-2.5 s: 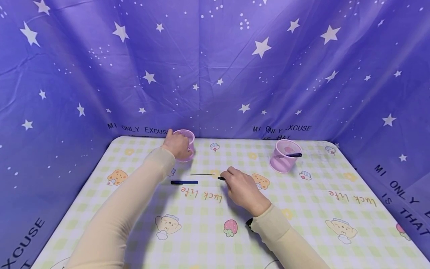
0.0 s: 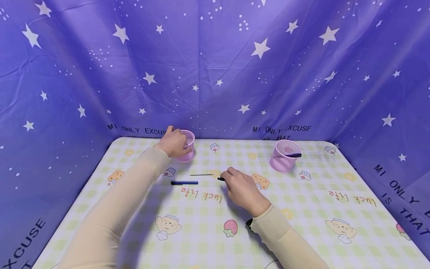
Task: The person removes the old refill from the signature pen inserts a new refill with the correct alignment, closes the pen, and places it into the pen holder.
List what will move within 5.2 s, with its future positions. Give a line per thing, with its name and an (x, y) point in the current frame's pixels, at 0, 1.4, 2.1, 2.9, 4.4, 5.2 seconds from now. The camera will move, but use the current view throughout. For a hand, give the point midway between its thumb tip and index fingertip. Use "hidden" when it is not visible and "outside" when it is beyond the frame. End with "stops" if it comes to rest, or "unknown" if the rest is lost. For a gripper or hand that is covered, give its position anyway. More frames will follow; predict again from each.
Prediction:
thin pen refill: hidden (180, 136) (180, 140) (184, 148) (201, 165) (204, 166)
left hand: (191, 150) (179, 144) (180, 144) (186, 150) (204, 167) (208, 169)

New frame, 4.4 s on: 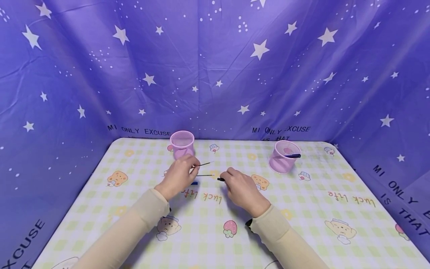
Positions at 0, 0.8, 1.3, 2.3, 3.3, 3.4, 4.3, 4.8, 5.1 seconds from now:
thin pen refill: (200, 165) (204, 166) (203, 166) (204, 171) (205, 172) (205, 172) (207, 173) stops
left hand: (204, 167) (208, 169) (208, 170) (209, 172) (212, 174) (212, 174) (212, 174) (214, 177) (215, 178)

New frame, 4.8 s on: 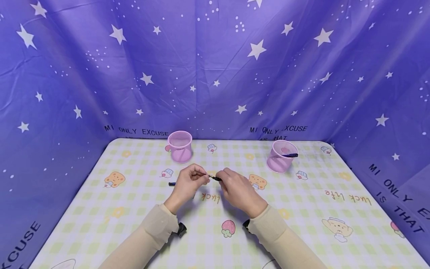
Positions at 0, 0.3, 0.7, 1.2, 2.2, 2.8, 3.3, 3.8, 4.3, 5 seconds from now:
blue pen barrel: (173, 184) (173, 184) (173, 184) (173, 184) (173, 184) (173, 184) (173, 184) (173, 184) (186, 184) (185, 183)
left hand: (212, 177) (213, 178) (214, 178) (210, 176) (210, 176) (200, 173) (196, 174) (191, 177) (190, 180) (191, 183)

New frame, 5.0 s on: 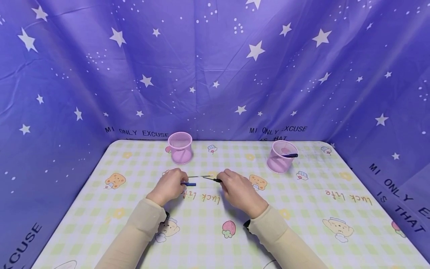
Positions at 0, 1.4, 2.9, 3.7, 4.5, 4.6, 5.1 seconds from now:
blue pen barrel: (185, 184) (185, 187) (187, 177) (192, 179) (197, 182) (198, 182) (201, 184)
left hand: (191, 184) (190, 189) (193, 179) (197, 181) (203, 184) stops

